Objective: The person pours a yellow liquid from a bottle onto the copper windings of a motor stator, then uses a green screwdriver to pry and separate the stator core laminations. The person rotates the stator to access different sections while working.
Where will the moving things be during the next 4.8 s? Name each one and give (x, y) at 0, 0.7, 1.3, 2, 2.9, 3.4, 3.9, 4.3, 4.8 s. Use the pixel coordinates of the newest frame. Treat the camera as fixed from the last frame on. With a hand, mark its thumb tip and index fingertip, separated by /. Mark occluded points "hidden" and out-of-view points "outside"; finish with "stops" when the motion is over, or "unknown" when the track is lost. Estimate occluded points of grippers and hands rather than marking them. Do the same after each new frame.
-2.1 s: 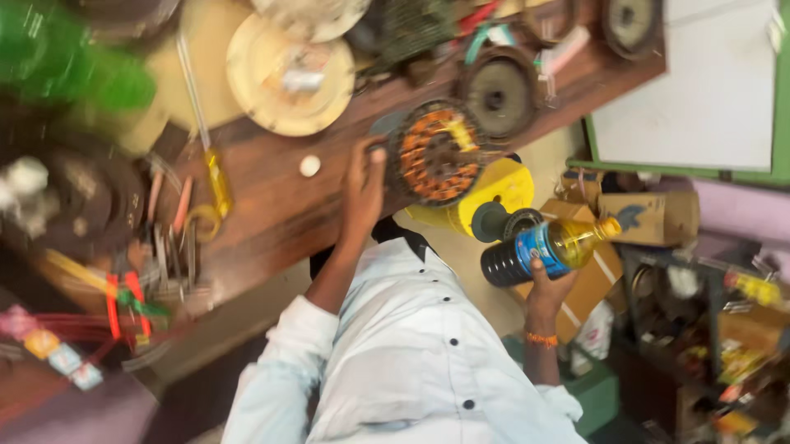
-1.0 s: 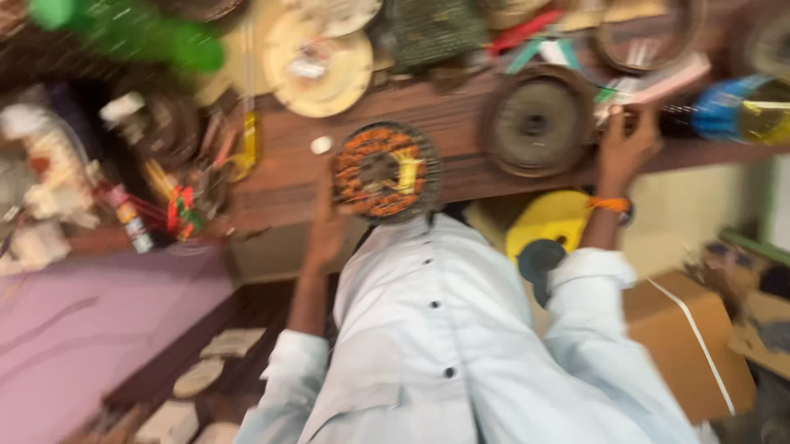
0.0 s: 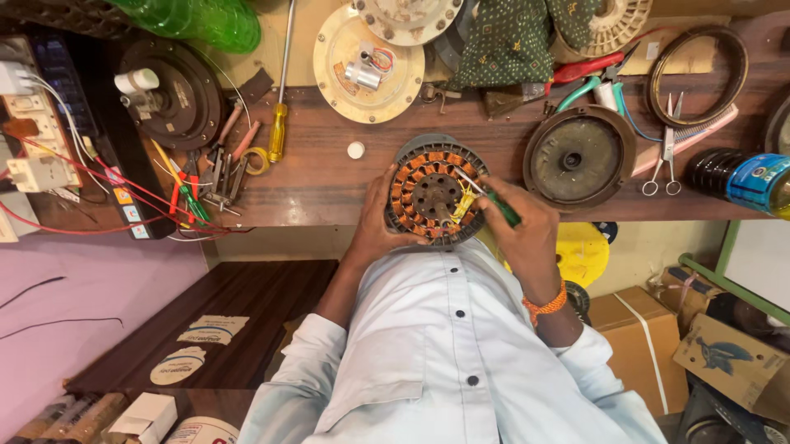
plastic bottle of yellow liquid with blue label: (747, 180) (747, 180) (747, 180) (747, 180) (747, 180) (747, 180) (777, 174) outside outside
motor stator with copper windings and yellow leads: (437, 194) (441, 197) (444, 194) (444, 181) (442, 161) (445, 154) (450, 156) (450, 156) (451, 164)
small green screwdriver: (490, 199) (475, 187) (475, 176) (493, 168) (476, 182) (470, 188) stops
left hand: (428, 246)/(391, 162) (430, 249)/(398, 167) (428, 245)/(401, 160) (427, 233)/(393, 149) (422, 202)/(403, 119) (428, 185)/(393, 123) (429, 183)/(397, 134) (426, 183)/(400, 138) (431, 185)/(403, 150)
right hand: (481, 203)/(489, 181) (481, 201)/(481, 178) (491, 199)/(478, 169) (509, 186)/(500, 163) (618, 219)/(621, 209) outside (780, 150)/outside (771, 151)/outside outside

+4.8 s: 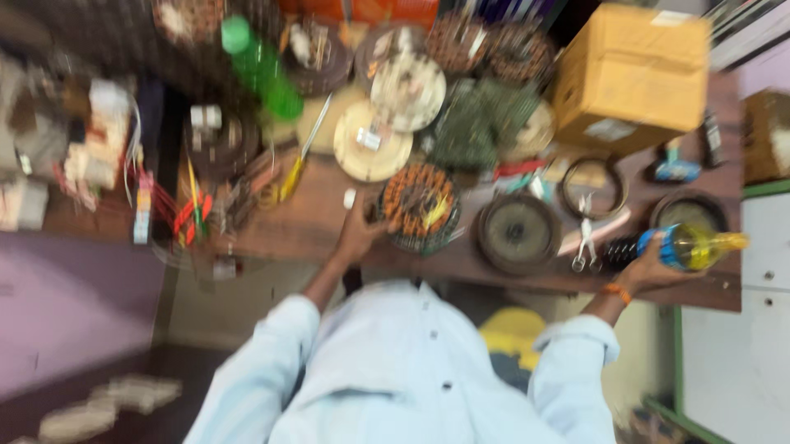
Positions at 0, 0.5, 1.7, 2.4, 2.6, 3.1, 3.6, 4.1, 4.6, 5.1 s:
plastic bottle of yellow liquid with blue label: (674, 249) (700, 219) (569, 224) (560, 226) (543, 203) (512, 161) (505, 151) (505, 139) (526, 167) (533, 202)
motor stator with copper windings and yellow leads: (418, 205) (422, 206) (414, 208) (409, 201) (398, 197) stops
left hand: (401, 221)/(383, 192) (351, 187)/(372, 196) (388, 174)/(401, 176) (399, 165)/(409, 173) (377, 191)/(392, 194) (315, 229)/(336, 241) (292, 225)/(321, 235) (278, 230)/(312, 237) (274, 229)/(307, 235) (274, 219)/(309, 231)
right hand: (676, 209)/(756, 260) (698, 212)/(767, 202) (522, 229)/(596, 199) (521, 242)/(576, 191) (517, 234)/(550, 168) (491, 199)/(465, 136) (484, 189)/(454, 130) (492, 175)/(449, 127) (510, 203)/(473, 149) (510, 236)/(484, 176)

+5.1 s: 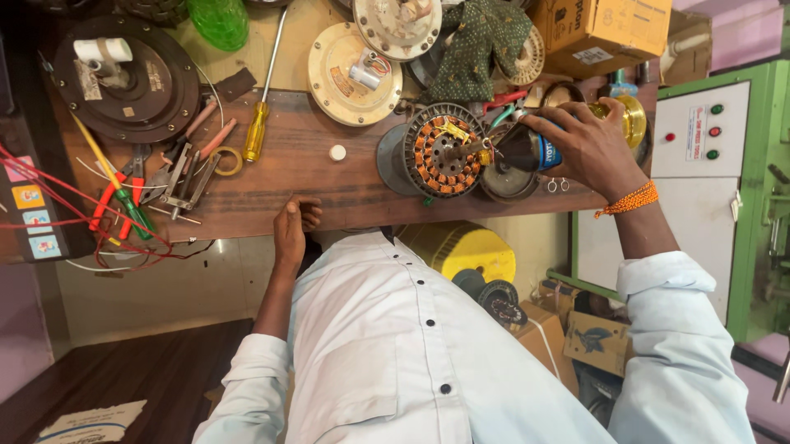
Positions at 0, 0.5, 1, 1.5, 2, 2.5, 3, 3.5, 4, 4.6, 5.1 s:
plastic bottle of yellow liquid with blue label: (562, 138) (553, 164) (537, 177) (520, 180) (541, 194) (540, 190) (552, 166) (550, 148) (544, 125) (528, 87) (537, 114)
left hand: (289, 191)/(322, 196) (287, 179)/(322, 186) (275, 175)/(312, 183) (266, 168)/(305, 177) (284, 155)/(320, 170) (302, 146)/(333, 161) (315, 146)/(345, 159) (310, 152)/(340, 161) (306, 155)/(336, 159) (302, 160)/(332, 160) (295, 167)/(328, 166)
right hand: (544, 175)/(525, 116) (531, 200)/(518, 141) (512, 214)/(499, 154) (495, 218)/(486, 157) (510, 225)/(510, 165) (511, 218)/(517, 160) (524, 191)/(526, 138) (530, 178)/(522, 123) (529, 160)/(516, 103) (515, 125)/(490, 71) (520, 149)/(507, 88)

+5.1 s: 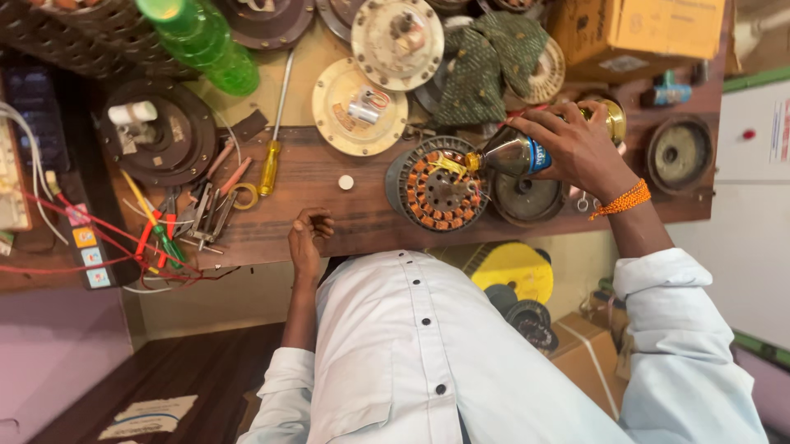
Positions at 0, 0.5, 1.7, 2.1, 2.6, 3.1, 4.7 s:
plastic bottle of yellow liquid with blue label: (547, 143) (556, 189) (532, 231) (520, 239) (508, 258) (542, 291) (571, 214)
left hand: (292, 213)/(331, 204) (303, 212)/(343, 209) (274, 217)/(322, 214) (277, 218)/(324, 215) (393, 208)/(396, 191) (444, 197)/(455, 186) unknown
right hand: (531, 179)/(511, 119) (539, 220)/(527, 161) (504, 262)/(493, 200) (494, 269)/(489, 208) (481, 279)/(528, 234) (513, 298)/(566, 277) (569, 216)/(584, 193)

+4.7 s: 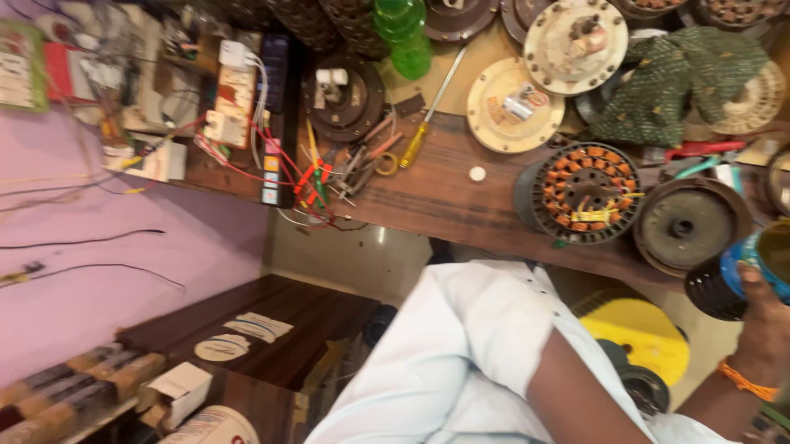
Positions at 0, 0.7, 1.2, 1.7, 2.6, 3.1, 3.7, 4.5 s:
plastic bottle of yellow liquid with blue label: (747, 269) outside (759, 204) (718, 152) (745, 180) (748, 209) (733, 237) (727, 251)
right hand: (744, 268)/(777, 249) (760, 273)/outside (712, 236)/(757, 164) (668, 195)/(664, 121) (694, 219)/(703, 140) (698, 238)/(712, 161) (686, 267)/(698, 192) (677, 275)/(701, 206)

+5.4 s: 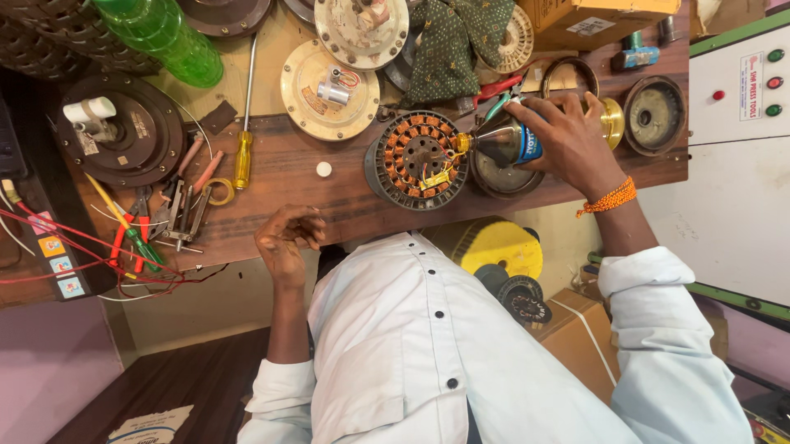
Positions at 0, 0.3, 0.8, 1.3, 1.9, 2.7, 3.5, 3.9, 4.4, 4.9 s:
plastic bottle of yellow liquid with blue label: (539, 132) (537, 119) (523, 95) (497, 82) (500, 76) (524, 148) (601, 197) (620, 183) (637, 170) (637, 170)
small green screwdriver: hidden hidden hidden hidden hidden hidden (437, 191) (437, 191) (437, 191) (455, 218)
left hand: (262, 245)/(315, 214) (260, 246)/(313, 215) (254, 245)/(306, 213) (250, 251)/(300, 214) (243, 258)/(294, 218) (256, 254)/(309, 223) (381, 189)/(383, 189) (419, 175)/(412, 150) (402, 171)/(396, 152) (405, 181)/(396, 165)
right hand: (521, 166)/(510, 105) (518, 153)/(506, 89) (503, 136)/(485, 68) (487, 125)/(454, 59) (488, 127)/(454, 58) (505, 182)/(506, 114) (582, 196)/(635, 184) unknown

